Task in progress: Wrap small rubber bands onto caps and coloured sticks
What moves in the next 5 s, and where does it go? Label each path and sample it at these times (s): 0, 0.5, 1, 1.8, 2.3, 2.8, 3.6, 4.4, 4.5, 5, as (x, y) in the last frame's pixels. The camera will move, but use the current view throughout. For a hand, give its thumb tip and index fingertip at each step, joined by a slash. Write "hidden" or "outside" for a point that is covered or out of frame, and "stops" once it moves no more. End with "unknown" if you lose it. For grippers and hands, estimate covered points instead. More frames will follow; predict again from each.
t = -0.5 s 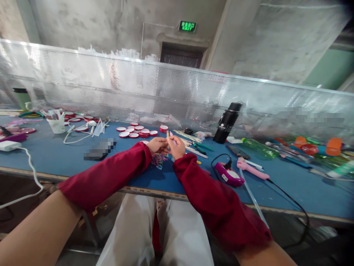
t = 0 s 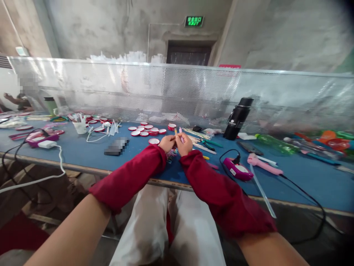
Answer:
flat wooden stick: (176, 134) (174, 134) (175, 134) (176, 134) (177, 135) (175, 133) (172, 132) (171, 132) (170, 131) (166, 125)
pink pen-like stick: (181, 135) (181, 135) (181, 134) (181, 135) (183, 136) (181, 135) (189, 133) (182, 137) (184, 134) (182, 134)
left hand: (177, 141)/(181, 142) (175, 142)/(178, 143) (177, 140)/(179, 142) (178, 141)/(179, 145) (178, 141)/(179, 146) (178, 139)/(178, 144) (175, 135)/(175, 139) (174, 136)/(173, 141) (173, 135)/(173, 140) (170, 127)/(170, 131)
right hand: (177, 136)/(176, 137) (177, 137)/(174, 137) (177, 136)/(174, 137) (178, 137)/(175, 138) (179, 137)/(176, 139) (177, 135)/(175, 138) (189, 129)/(184, 129) (182, 133)/(179, 133) (182, 133)/(179, 129) (179, 130)/(179, 129)

